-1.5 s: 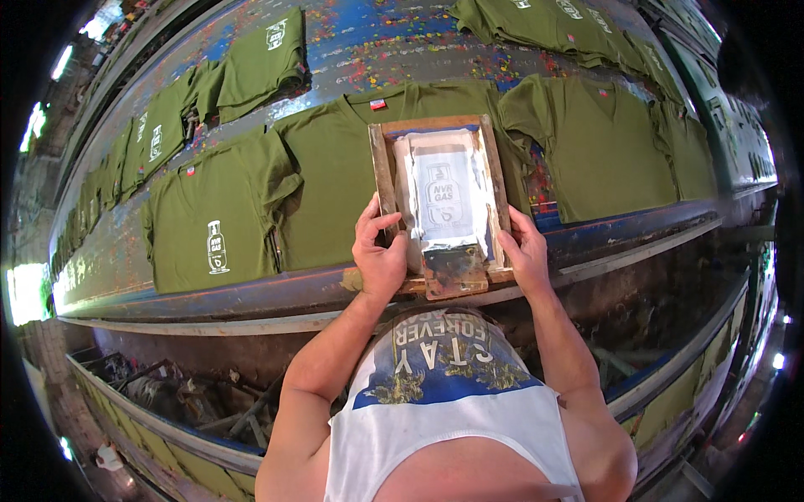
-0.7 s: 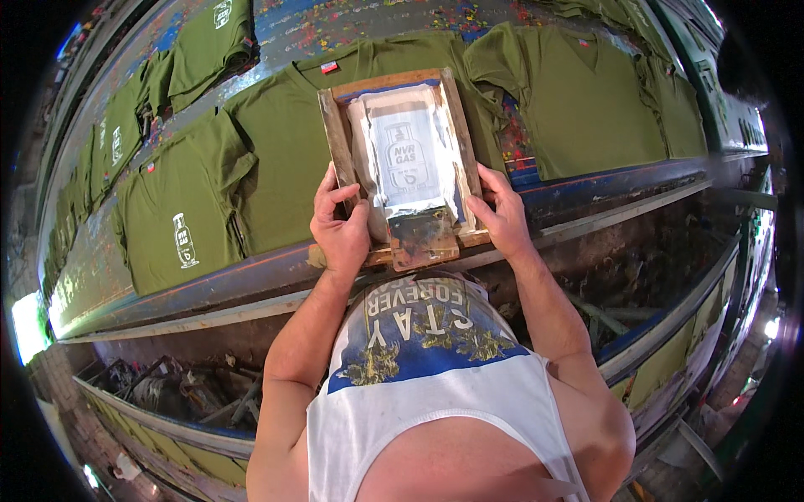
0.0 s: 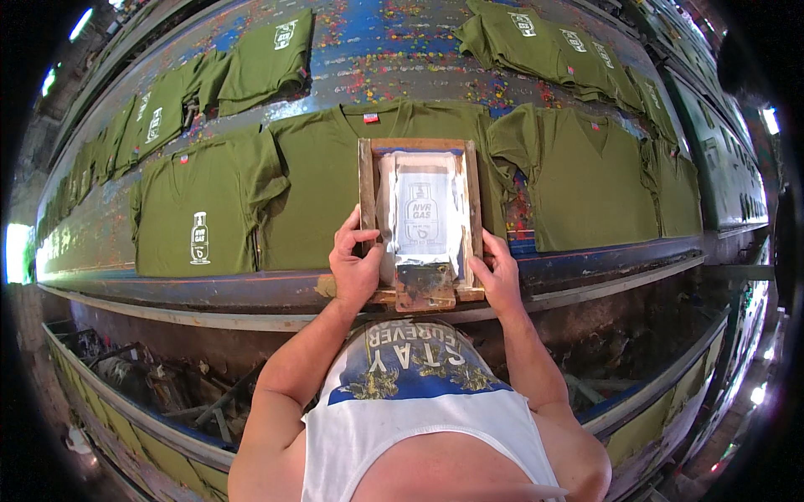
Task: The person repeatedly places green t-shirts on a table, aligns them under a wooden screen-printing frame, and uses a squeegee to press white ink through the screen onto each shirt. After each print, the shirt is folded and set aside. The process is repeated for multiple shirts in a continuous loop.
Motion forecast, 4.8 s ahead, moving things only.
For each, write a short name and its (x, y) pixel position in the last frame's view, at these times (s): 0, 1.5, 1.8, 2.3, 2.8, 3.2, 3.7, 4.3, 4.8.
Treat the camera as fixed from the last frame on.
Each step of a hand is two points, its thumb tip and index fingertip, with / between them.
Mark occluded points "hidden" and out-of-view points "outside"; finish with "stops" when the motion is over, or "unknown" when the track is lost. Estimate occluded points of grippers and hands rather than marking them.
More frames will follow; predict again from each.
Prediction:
small wooden squeegee: (425, 286) (425, 274) (420, 211) (422, 193) (422, 283) (400, 268) (420, 285) stops
green t-shirt: (201, 211) (201, 211) (201, 211) (201, 211) (201, 211) (201, 211) (198, 214) (200, 197) (203, 176)
left hand: (377, 244)/(375, 235) (374, 223)/(367, 200) (373, 227)/(364, 204) (376, 228)/(359, 208) (377, 226)/(365, 207) (329, 273)/(335, 254) (192, 291)/(186, 282) (169, 235)/(165, 215) (125, 175)/(123, 150)
right hand: (470, 258)/(479, 228) (437, 292)/(424, 276) (440, 228)/(420, 209) (443, 202)/(416, 191) (429, 312)/(417, 288) (340, 275)/(318, 266) (256, 276)/(255, 270) (222, 251)/(214, 248) (180, 272)/(185, 245)

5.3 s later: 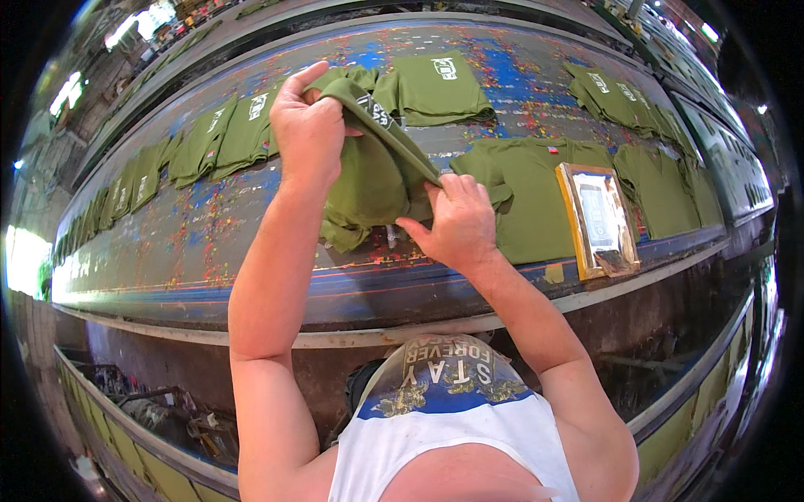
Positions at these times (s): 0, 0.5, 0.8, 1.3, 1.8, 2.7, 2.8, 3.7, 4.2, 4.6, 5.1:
small wooden squeegee: (613, 262) (613, 262) (613, 262) (613, 262) (613, 262) (613, 262) (613, 262) (613, 262) (608, 263) (599, 258) (583, 187)
green t-shirt: (373, 169) (357, 160) (346, 137) (344, 136) (382, 123) (526, 33) (517, 42) (516, 97) stops
left hand: (338, 90)/(326, 66) (308, 74)/(305, 46) (273, 42)/(279, 17) (283, 36)/(292, 8) (298, 15)/outside (470, 1)/outside (472, 35)/(461, 25) (485, 183)/(484, 170) (555, 231)/(552, 215) (550, 223)/(536, 213) (549, 228)/(531, 217)
right hand: (407, 225)/(432, 191) (390, 206)/(399, 202) (413, 171)/(412, 167) (361, 151)/(381, 109) (448, 145)/(470, 137) (570, 27)/(565, 20) (560, 49)/(555, 43) (633, 167)/(632, 162) (616, 284)/(618, 265) (613, 262)/(607, 253) (600, 190)/(592, 183)

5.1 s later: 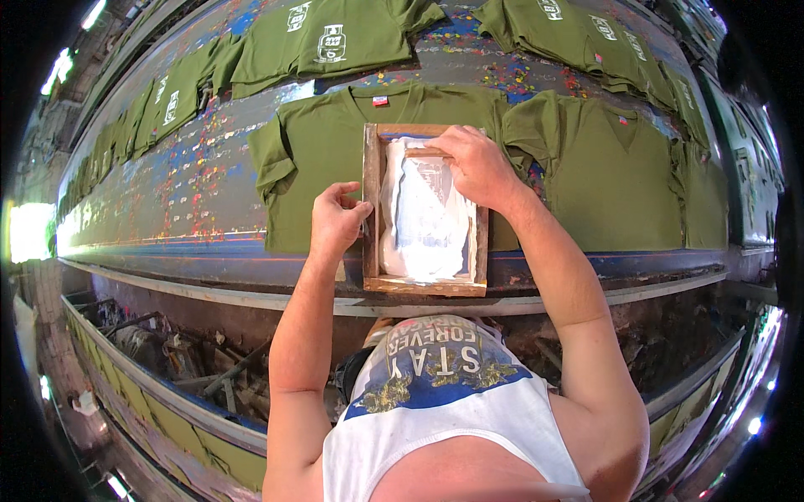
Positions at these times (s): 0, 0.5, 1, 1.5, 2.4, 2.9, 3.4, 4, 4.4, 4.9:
wooden screen-printing frame: (425, 208) (428, 206) (427, 208) (423, 209) (417, 204) (445, 199) (612, 174) (562, 268) (543, 270) (551, 233)
small wooden squeegee: (427, 153) (423, 263) (432, 169) (417, 216) (425, 282) (425, 282) (558, 265) hidden hidden hidden
left hand: (368, 205)/(356, 188) (374, 201)/(366, 183) (374, 200)/(365, 183) (369, 204)/(360, 189) (371, 239)/(374, 219) (382, 236)/(379, 218) (578, 253)/(541, 206) (523, 281)/(574, 265) (525, 283)/(571, 272) (520, 257)/(580, 258)
right hand: (450, 159)/(433, 148) (445, 279)/(425, 264) (452, 175)/(433, 163) (446, 231)/(421, 214) (480, 252)/(500, 220) (499, 248)/(504, 219) (648, 226)/(646, 197) (645, 297)/(656, 284) (603, 310)/(612, 306) (608, 316)/(615, 309)

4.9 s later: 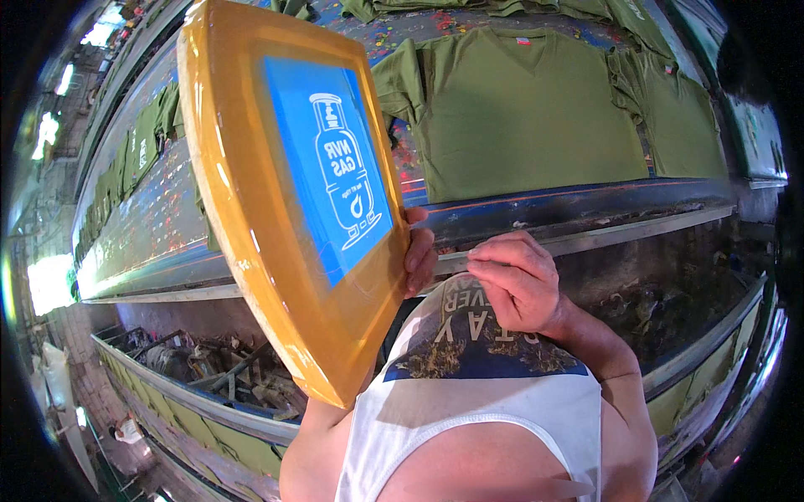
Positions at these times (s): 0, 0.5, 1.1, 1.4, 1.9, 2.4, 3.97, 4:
wooden screen-printing frame: (301, 195) (454, 173) (563, 178) (515, 146) (646, 132) (653, 152) (599, 118) (598, 117)
small wooden squeegee: hidden hidden hidden hidden (563, 226) (587, 197) stops
left hand: (347, 221)/(423, 208) (414, 220)/(480, 198) (483, 223)/(513, 191) (447, 206)/(488, 179) (571, 188)/(551, 163) (586, 181)/(564, 148) (528, 164)/(526, 158) (528, 164)/(525, 159)
right hand: (479, 275)/(471, 266) (477, 298)/(484, 255) (650, 236)/(658, 228) (736, 236)/(729, 235) (697, 251)/(692, 207) (668, 216)/(665, 191) (613, 197)/(613, 174) (612, 209)/(610, 185)

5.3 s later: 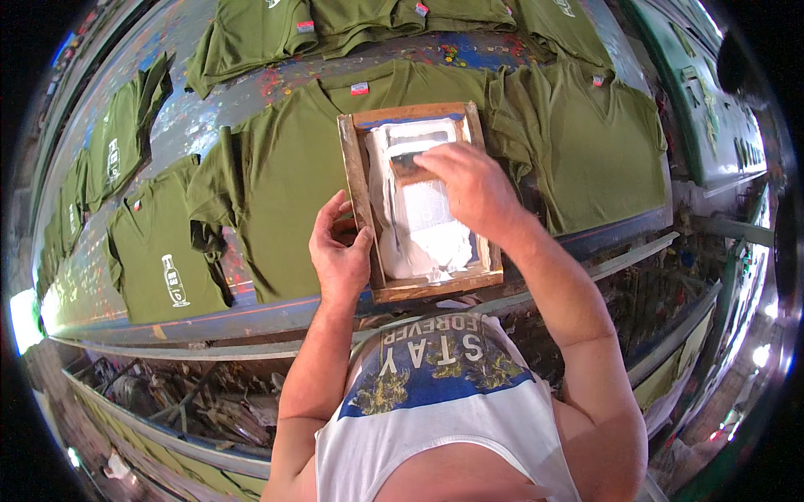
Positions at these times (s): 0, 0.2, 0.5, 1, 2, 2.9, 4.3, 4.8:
wooden screen-printing frame: (421, 201) (418, 200) (420, 201) (428, 206) (402, 218) stops
small wooden squeegee: (413, 167) (412, 139) (415, 192) (425, 275) (438, 285) stops
green t-shirt: (163, 248) (163, 248) (163, 248) (163, 248) (163, 248) (154, 247) (97, 262) (103, 116)
left hand: (367, 229)/(343, 193) (367, 230)/(342, 194) (366, 227)/(342, 195) (360, 218)/(338, 189) (195, 311)/(187, 304) (177, 299)/(164, 289) (30, 236)/(27, 218) unknown
right hand: (450, 177)/(424, 161) (444, 145)/(418, 129) (445, 201)/(420, 188) (441, 297)/(428, 277) (262, 342)/(253, 336) (201, 284)/(193, 285) (60, 285)/(50, 297) (81, 76)/(71, 80)

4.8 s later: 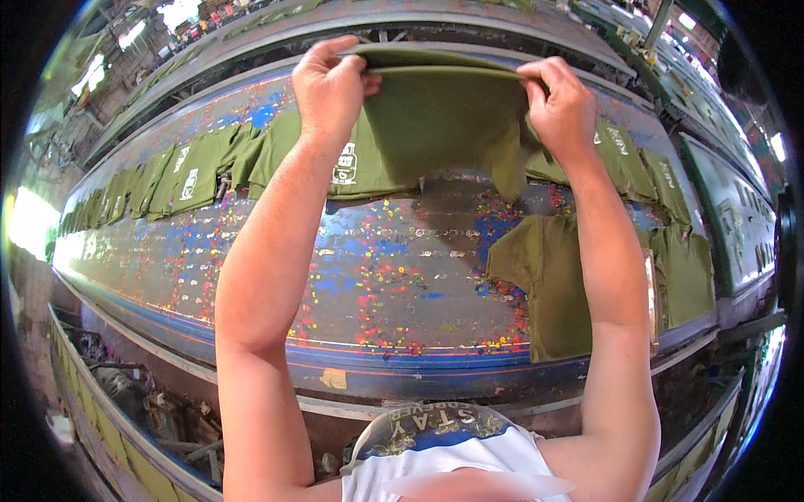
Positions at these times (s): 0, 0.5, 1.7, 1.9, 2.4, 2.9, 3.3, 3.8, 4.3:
small wooden squeegee: (640, 346) (640, 346) (640, 346) (638, 344) (633, 329) (617, 263) (622, 288) (629, 335) (629, 299)
green t-shirt: (446, 119) (422, 149) stops
left hand: (357, 59)/(361, 43) (372, 209)/(356, 196) (420, 284)/(420, 271) (548, 317)/(558, 290) (583, 324)/(592, 304) (583, 327)/(588, 309) (581, 328)/(589, 309) (579, 324)/(591, 306) (581, 320)/(589, 304)
right hand: (528, 81)/(525, 71) (468, 199)/(465, 196) (596, 386)/(605, 386) (626, 369)/(634, 358) (641, 329)/(636, 320) (628, 269)/(621, 258) (631, 280)/(625, 279) (638, 340)/(631, 337) (637, 302)/(634, 295)

